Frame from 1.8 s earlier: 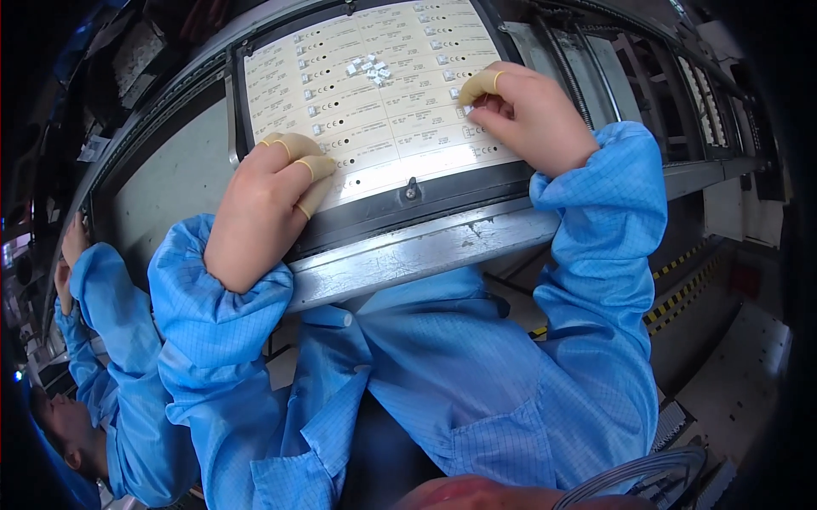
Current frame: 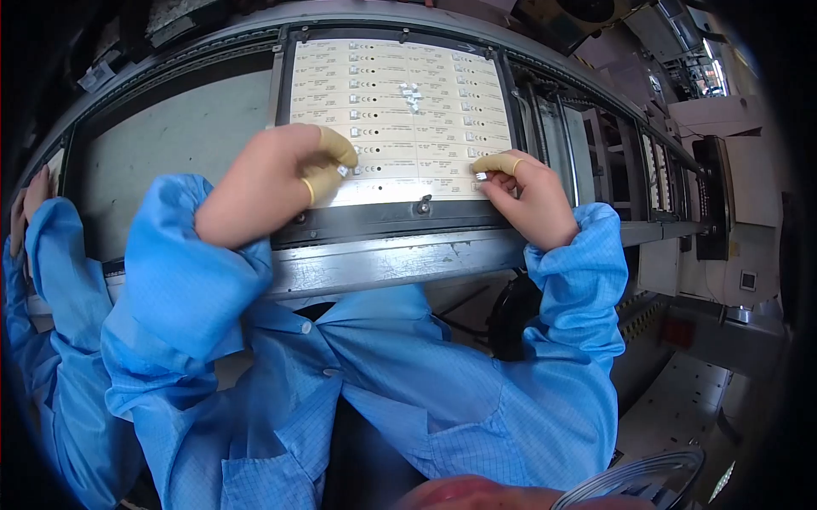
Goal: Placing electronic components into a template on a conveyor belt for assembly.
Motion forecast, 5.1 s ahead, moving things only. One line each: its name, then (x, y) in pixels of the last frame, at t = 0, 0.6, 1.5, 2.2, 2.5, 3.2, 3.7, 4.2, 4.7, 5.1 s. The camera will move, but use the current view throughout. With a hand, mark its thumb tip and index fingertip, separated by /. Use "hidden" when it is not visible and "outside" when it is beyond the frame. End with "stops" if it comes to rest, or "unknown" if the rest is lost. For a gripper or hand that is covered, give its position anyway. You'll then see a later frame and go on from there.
bunch of small white components: (411, 96) (411, 96) (411, 96) (411, 96) (411, 96) (435, 104) (232, 20) hidden hidden hidden
small white component: (343, 170) (354, 190) (374, 190) (374, 190) (374, 190) (374, 190) (374, 190) hidden hidden hidden
small white component: hidden hidden hidden (439, 110) (483, 140) (492, 185) (487, 186) hidden hidden hidden
left hand: (329, 179)/(346, 162) (341, 197)/(350, 186) (287, 98)/(288, 89) (282, 94)/(284, 82) (362, 86)/(375, 68) (417, 102)/(423, 99) (224, 26)/(231, 9) outside (215, 62)/(220, 52) (227, 86)/(234, 77)
right hand: (485, 187)/(480, 172) (486, 184)/(480, 172) (487, 174)/(485, 162) (432, 118)/(447, 105) (479, 144)/(487, 138) (497, 190)/(498, 178) (490, 189)/(490, 179) (505, 212)/(506, 191) (537, 147)/(543, 155) (543, 137)/(550, 153)

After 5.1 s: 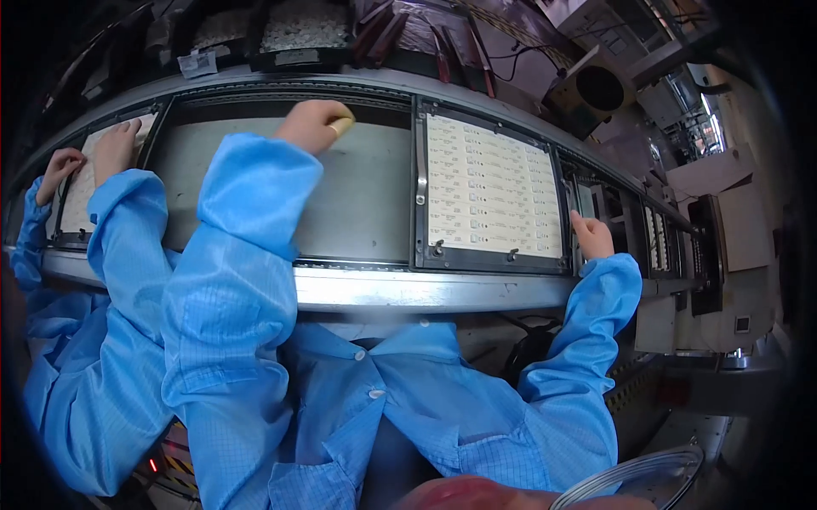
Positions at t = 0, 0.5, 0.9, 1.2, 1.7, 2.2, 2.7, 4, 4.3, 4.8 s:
red and black hold-down bar: hidden hidden hidden hidden (553, 160) (537, 192) (539, 201) (551, 207) stops
left hand: (348, 126)/(352, 120) (362, 137)/(351, 130) (363, 136)/(355, 127) (374, 122)/(364, 113) (509, 136)/(504, 131) (490, 169)/(525, 146) (504, 186)/(529, 179) (459, 167)/(505, 149) (297, 127)/(307, 125) (328, 156)/(334, 156)
right hand: (571, 213)/(573, 226) (561, 193)/(566, 192) (475, 55)/(482, 51) (482, 52)/(493, 42) (556, 203)/(558, 167) (526, 226)/(534, 191) (549, 231)/(559, 208) (565, 178)/(561, 176) (547, 181)/(544, 177) (545, 185)/(542, 182)

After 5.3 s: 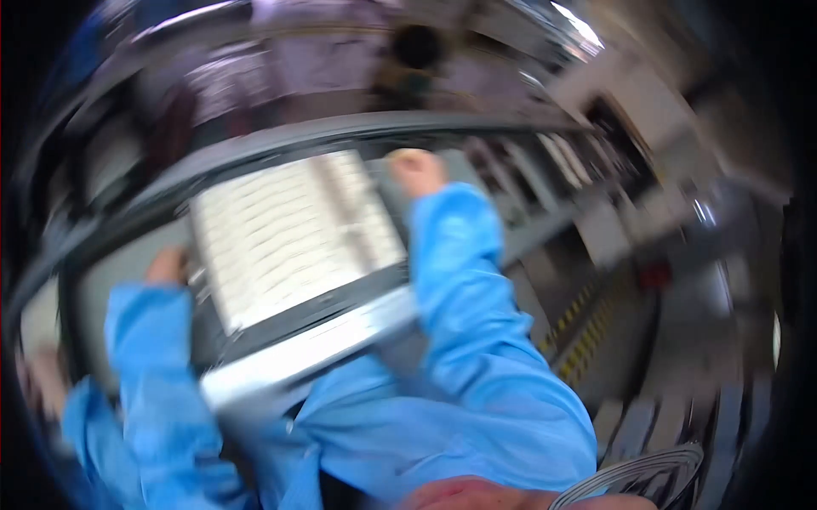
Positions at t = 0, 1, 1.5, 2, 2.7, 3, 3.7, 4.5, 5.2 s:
black carrier tray with cream circuit panel: (296, 236) (296, 236) (296, 236) (296, 236) (296, 236) (296, 236) (296, 236) (321, 211) (427, 177)
red and black hold-down bar: hidden hidden (229, 103) (210, 230) (267, 221) (264, 219) (271, 233) (267, 225) (267, 225)
metal swivel clamp arm: hidden hidden (178, 278) (178, 278) (210, 255) (217, 245) (247, 231) (251, 227) hidden
left hand: (179, 266)/(182, 259) (164, 334)/(161, 329) (165, 193)/(169, 189) (198, 204)/(209, 205) (206, 220)/(201, 227) (213, 194)/(201, 203) (273, 200)/(262, 201) (143, 248)/(141, 247) (57, 318)/(57, 315)
right hand: (387, 162)/(386, 161) (177, 137)/(178, 129) (231, 137)/(238, 92) (244, 283)/(234, 222) (284, 258)/(278, 218) (284, 256)/(278, 218) (279, 261)/(288, 205) (224, 286)/(220, 272) (272, 249)/(296, 232)

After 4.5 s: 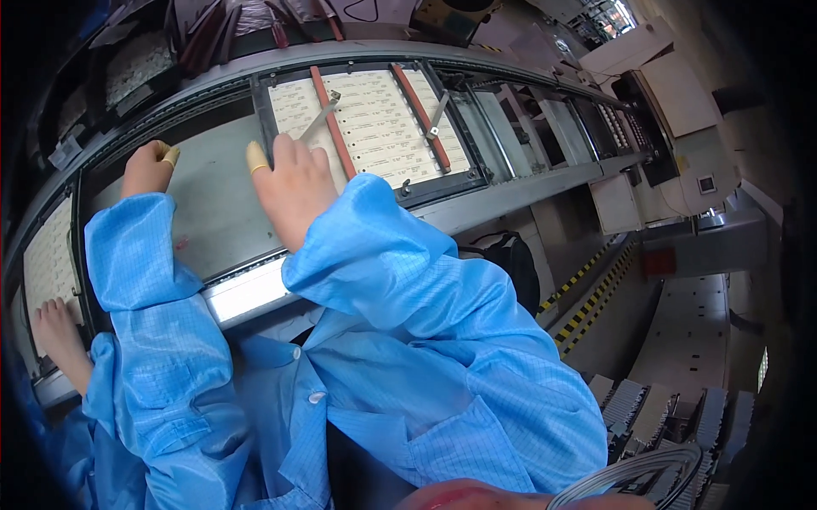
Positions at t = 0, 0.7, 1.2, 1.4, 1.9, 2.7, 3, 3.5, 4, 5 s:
black carrier tray with cream circuit panel: (368, 130) (455, 117) (433, 116) stops
left hand: (170, 155)/(166, 155) (58, 251)/(58, 248) (25, 309)/(21, 308) (31, 330)/(29, 338) (31, 349)/(29, 354) unknown
right hand: (273, 185)/(269, 171) (332, 151)/(360, 136) (75, 289)/(75, 284) (68, 304)/(64, 296) (66, 301)/(65, 292) unknown

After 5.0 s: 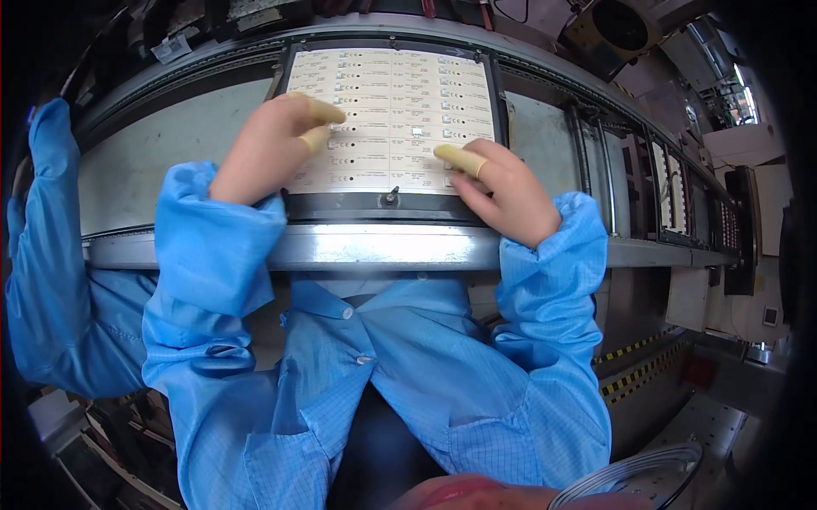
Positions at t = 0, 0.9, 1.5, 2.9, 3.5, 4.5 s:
dark gray hold-down bar: hidden hidden hidden hidden outside (446, 95)
small white component: (417, 131) (425, 127) (433, 116) hidden hidden hidden
few small white components: (334, 125) (329, 151) (337, 143) hidden hidden hidden
left hand: (325, 132)/(337, 116) (323, 159)/(327, 144) (330, 150)/(336, 139) (280, 54)/(282, 50) (279, 59)/(282, 52) (412, 139)/(432, 81)
right hand: (460, 181)/(445, 159) (428, 134)/(422, 121) (437, 120)/(432, 106) (359, 186)/(350, 174) (453, 10)/outside (457, 157)/(468, 129)

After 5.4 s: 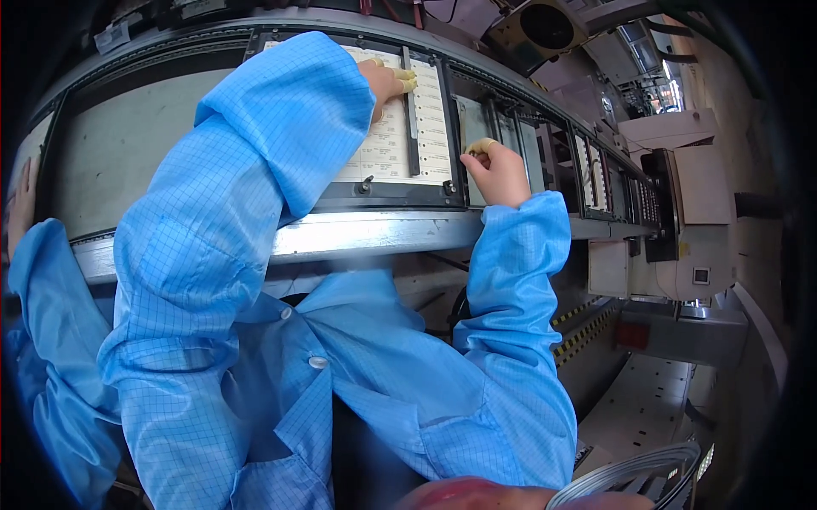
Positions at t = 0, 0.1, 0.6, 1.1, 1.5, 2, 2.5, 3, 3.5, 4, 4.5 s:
dark gray hold-down bar: (411, 112) (411, 113) (409, 112) hidden hidden hidden hidden (367, 98) stops
red and black hold-down bar: hidden hidden hidden hidden hidden hidden (383, 53) (353, 84) (351, 93) (353, 109) (341, 102)
metal swivel clamp arm: (462, 130) (459, 131) (438, 105) hidden hidden hidden hidden (434, 108) stops
metal swivel clamp arm: (278, 84) (278, 84) (278, 84) (278, 84) (278, 84) (278, 84) (278, 84) (278, 84) (285, 93) (319, 94) (299, 101)
left hand: (369, 102)/(412, 83) (367, 101)/(411, 84) (372, 89)/(417, 71) (227, 70)/(233, 65) (253, 71)/(254, 69) (260, 72)/(262, 70) (272, 71)/(276, 67) (271, 68)/(275, 65) (306, 48)/(290, 52) (367, 78)/(349, 74) (230, 56)/(221, 61)
right hand: (462, 158)/(469, 152) (452, 152)/(458, 149) (409, 106)/(419, 110) (374, 23)/(388, 19) outside outside (392, 82)/(397, 51) (358, 130)/(367, 96) (357, 134)/(365, 100) (351, 132)/(378, 92) (345, 102)/(358, 89)

